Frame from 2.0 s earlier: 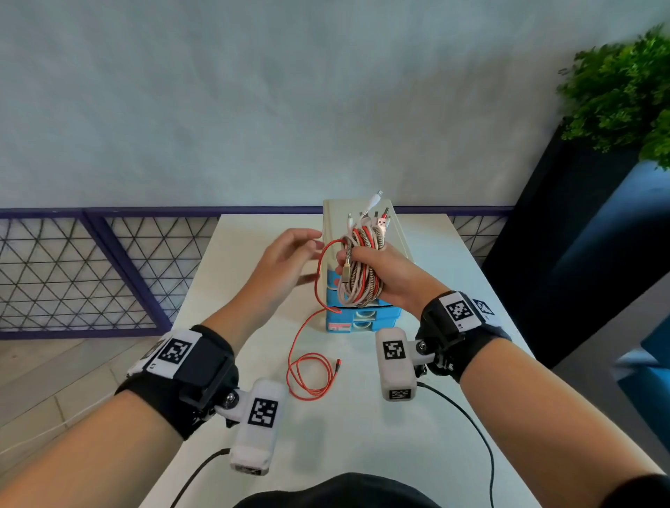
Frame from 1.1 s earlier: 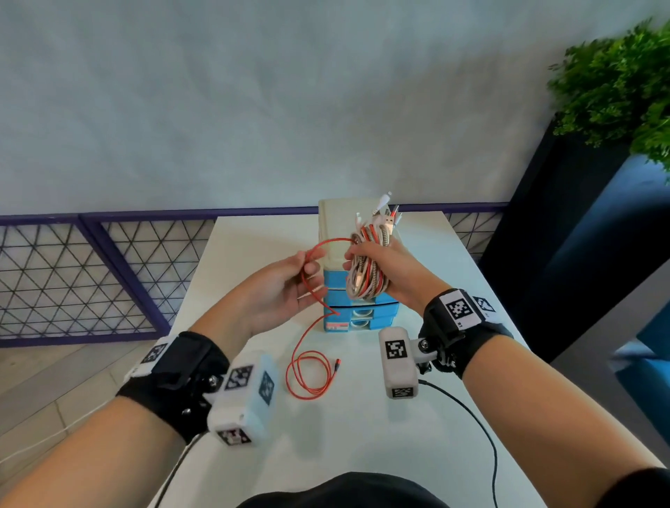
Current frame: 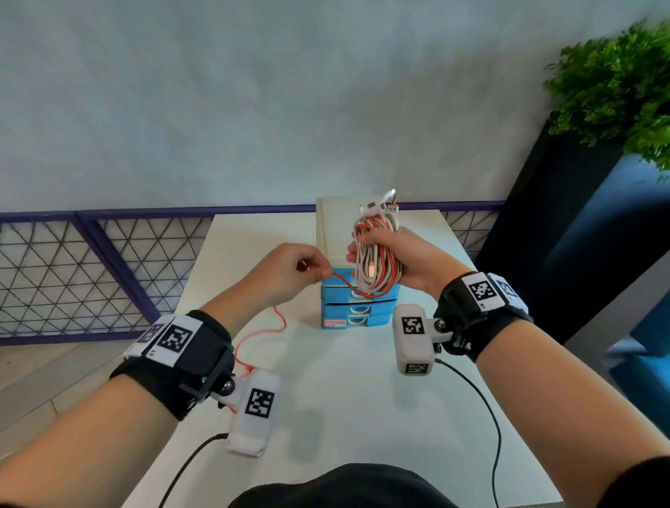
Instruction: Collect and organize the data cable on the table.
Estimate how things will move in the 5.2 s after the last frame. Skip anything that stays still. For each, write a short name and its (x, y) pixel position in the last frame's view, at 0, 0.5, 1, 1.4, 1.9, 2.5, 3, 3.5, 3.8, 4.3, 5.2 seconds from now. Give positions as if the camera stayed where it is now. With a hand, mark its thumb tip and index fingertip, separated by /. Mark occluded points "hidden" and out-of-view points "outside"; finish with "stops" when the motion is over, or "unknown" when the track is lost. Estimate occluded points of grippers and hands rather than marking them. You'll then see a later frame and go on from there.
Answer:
bundle of red and white data cables: (376, 253) (361, 273) (371, 260) (359, 264) (386, 237) (358, 276) (367, 262) (375, 247) (387, 245) (364, 272) (378, 248)
left hand: (329, 272)/(331, 275) (340, 263)/(322, 260) (324, 257)/(335, 255) (353, 263)/(354, 269) (318, 297)/(319, 310) (333, 260)/(315, 274) (336, 258)/(340, 267) (347, 272)/(339, 292) (313, 296)/(321, 310) (322, 253)/(313, 274) (335, 272)/(330, 287)
right hand: (358, 240)/(352, 238) (336, 268)/(334, 273) (347, 242)/(354, 247) (334, 252)/(341, 256) (370, 222)/(364, 225) (335, 274)/(334, 274) (343, 231)/(352, 249) (361, 236)/(364, 234) (371, 233)/(365, 236) (344, 266)/(346, 267) (362, 234)/(366, 231)

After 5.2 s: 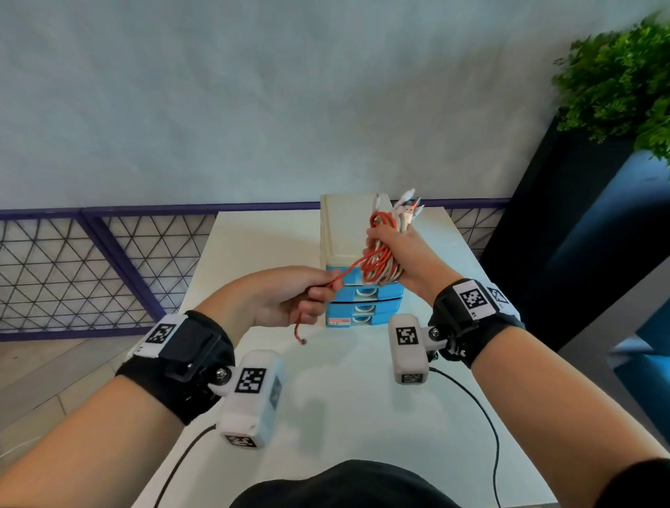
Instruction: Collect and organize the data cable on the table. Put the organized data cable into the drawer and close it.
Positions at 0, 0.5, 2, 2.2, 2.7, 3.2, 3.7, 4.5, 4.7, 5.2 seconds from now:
bundle of red and white data cables: (384, 247) (362, 272) (354, 299) (355, 305) (357, 299) (349, 302) (369, 284) (365, 297) (368, 291) (395, 256)
blue plastic drawer: (364, 275) (364, 275) (364, 275) (364, 275) (364, 275) (364, 275) (364, 275) (376, 273) (377, 279) (368, 304)
left hand: (341, 271)/(336, 287) (324, 262)/(326, 266) (330, 309)/(341, 241) (330, 301)/(333, 271) (334, 300)/(334, 279) (338, 321)/(341, 302) (362, 233)/(354, 249) (342, 254)/(352, 257) (345, 261)/(353, 260) (354, 315)/(350, 262)
right hand: (368, 233)/(372, 229) (342, 261)/(337, 262) (335, 302)/(333, 300) (334, 314)/(334, 310) (338, 311)/(349, 284) (367, 334)/(362, 304) (379, 296)/(374, 270) (374, 313)/(366, 275) (381, 311)/(374, 288) (411, 283)/(405, 263)

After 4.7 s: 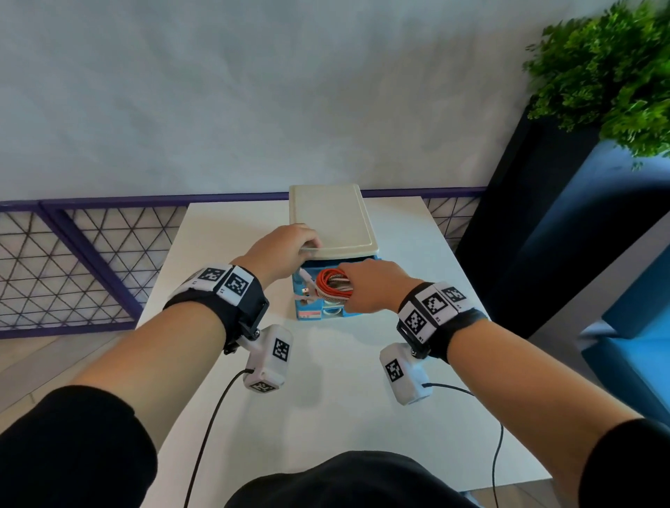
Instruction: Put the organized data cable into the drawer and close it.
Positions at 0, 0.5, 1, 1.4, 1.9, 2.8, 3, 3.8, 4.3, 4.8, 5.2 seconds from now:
bundle of red and white data cables: (332, 284) (355, 249) (327, 274) (326, 273) (331, 274) (327, 276) (327, 278) (324, 279) (332, 280) stops
blue plastic drawer: (338, 272) (333, 299) stops
left hand: (309, 254)/(318, 253) (317, 309)/(315, 255) (312, 267)/(320, 265) (322, 272)/(318, 255) (325, 280)/(325, 263) (313, 270)/(330, 250) (323, 270)/(330, 257) (302, 274)/(325, 265) (310, 272)/(329, 262) (319, 287)/(324, 263) (324, 283)/(329, 265)
right hand: (344, 305)/(338, 281) (371, 276)/(367, 255) (348, 285)/(351, 280) (315, 295)/(344, 287) (323, 290)/(359, 263) (344, 279)/(363, 257) (347, 276)/(352, 258) (343, 283)/(342, 278) (340, 288)/(344, 289) (342, 288)/(346, 278) (334, 284)/(339, 280)

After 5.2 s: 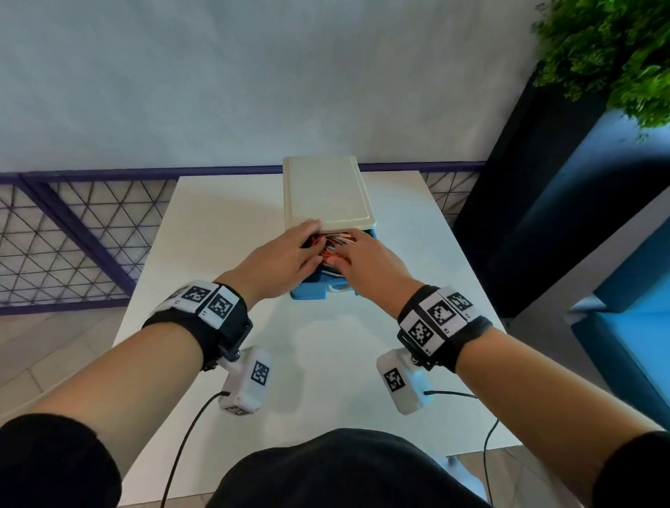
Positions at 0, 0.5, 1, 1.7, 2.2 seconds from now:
blue plastic drawer: (333, 277) (333, 277) (342, 272) (338, 259) (330, 244)
left hand: (319, 257)/(324, 239) (319, 256)/(328, 238) (339, 288)/(327, 218) (330, 265)/(320, 232) (321, 235)/(326, 221)
right hand: (330, 257)/(335, 254) (336, 258)/(334, 252) (335, 214)/(330, 217) (331, 244)/(332, 217) (327, 235)/(329, 209)

